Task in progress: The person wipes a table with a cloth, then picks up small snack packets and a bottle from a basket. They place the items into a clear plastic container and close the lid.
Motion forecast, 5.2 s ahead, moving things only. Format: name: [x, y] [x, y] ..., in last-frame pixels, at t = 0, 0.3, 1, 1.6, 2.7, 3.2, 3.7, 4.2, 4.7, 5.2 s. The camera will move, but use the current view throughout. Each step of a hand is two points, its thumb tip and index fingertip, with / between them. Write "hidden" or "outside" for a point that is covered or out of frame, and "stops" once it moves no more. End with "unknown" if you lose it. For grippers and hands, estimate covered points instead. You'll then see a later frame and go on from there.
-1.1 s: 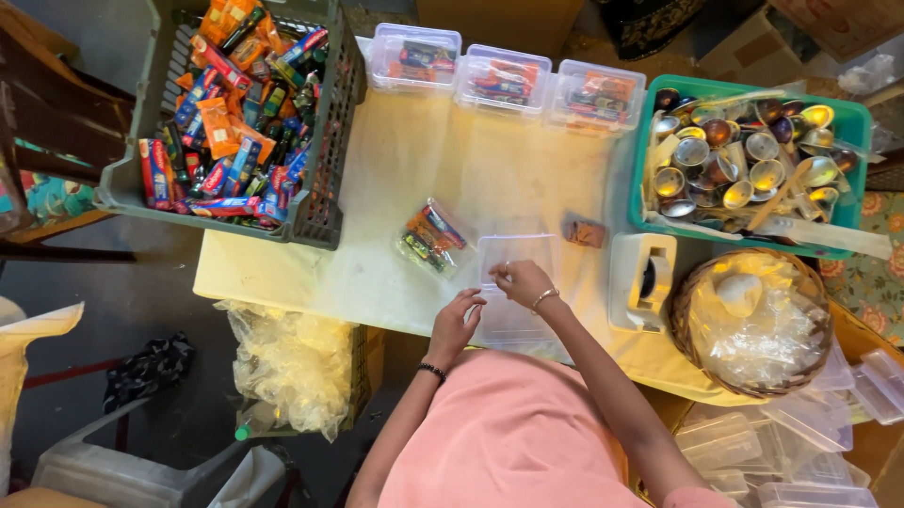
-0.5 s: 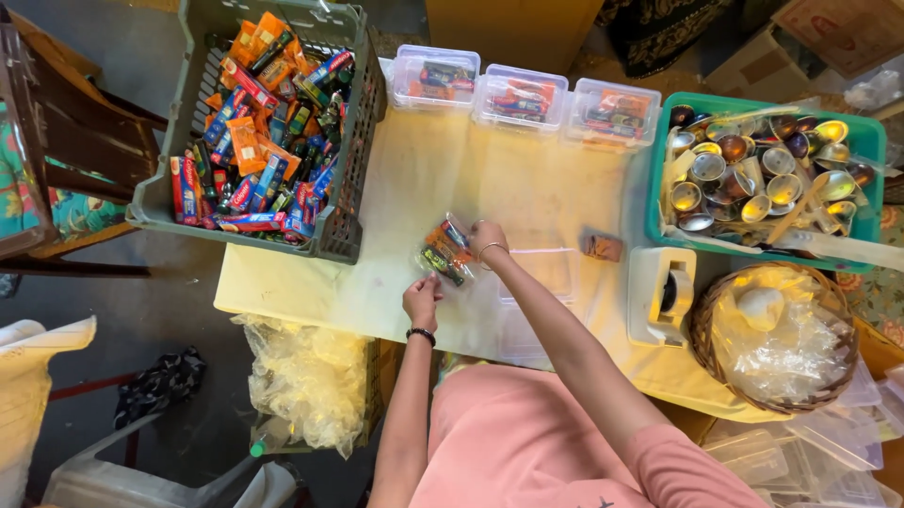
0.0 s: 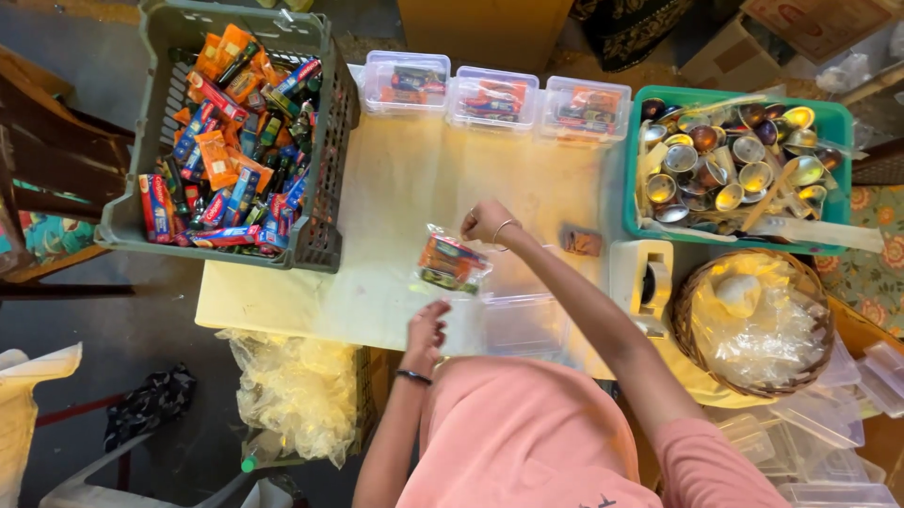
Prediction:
clear bag of small colorful packets: [452, 262] [511, 273] [509, 268] [522, 269] [505, 250] [509, 257] [500, 265] stops
clear plastic container with hinged lid: [521, 289] [521, 289] [521, 289] [521, 289] [507, 274] [510, 268] [502, 265] stops
left hand: [445, 300]/[446, 301] [514, 301]/[513, 306] [500, 277]/[501, 266] [499, 290]/[501, 257] [476, 266]/[472, 221] [477, 257]/[485, 241] [477, 256]/[479, 232] [475, 245]/[480, 238] [478, 238]/[480, 240] [470, 238]/[475, 235]
right hand: [467, 234]/[465, 230] [512, 242]/[506, 245] [520, 259]/[516, 257] [547, 289]/[530, 276] [547, 312]/[551, 301] [557, 279]/[553, 278] [539, 253]/[530, 230] [523, 246]/[523, 236] [525, 250]/[523, 240] [521, 244]/[524, 232]

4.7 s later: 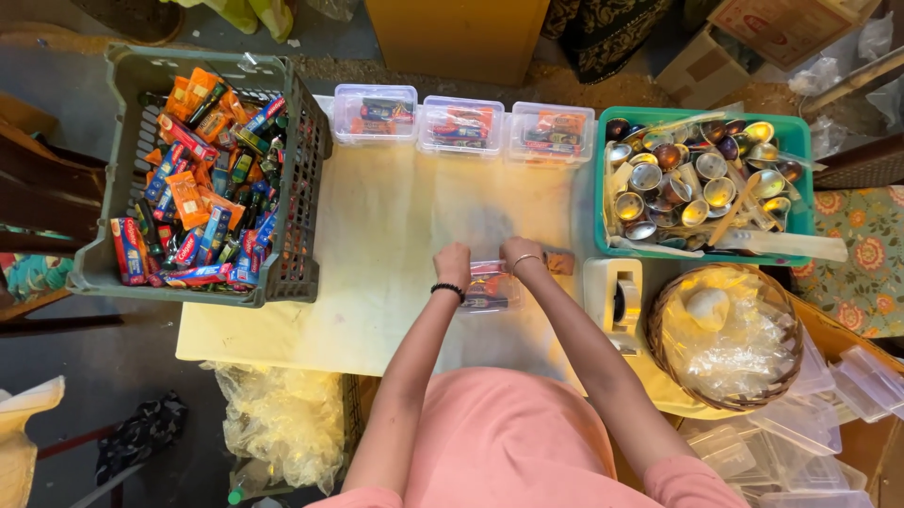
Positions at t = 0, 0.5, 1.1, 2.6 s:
clear bag of small colorful packets: [486, 286] [479, 284] [479, 300] [558, 120]
clear plastic container with hinged lid: [486, 286] [480, 282] [481, 300] [558, 118]
left hand: [458, 258]/[461, 259] [449, 259]/[454, 256] [453, 279]/[445, 270] [425, 324]/[426, 320]
right hand: [506, 268]/[503, 258] [500, 263]/[502, 251] [509, 290]/[505, 277] [527, 177]/[536, 168]

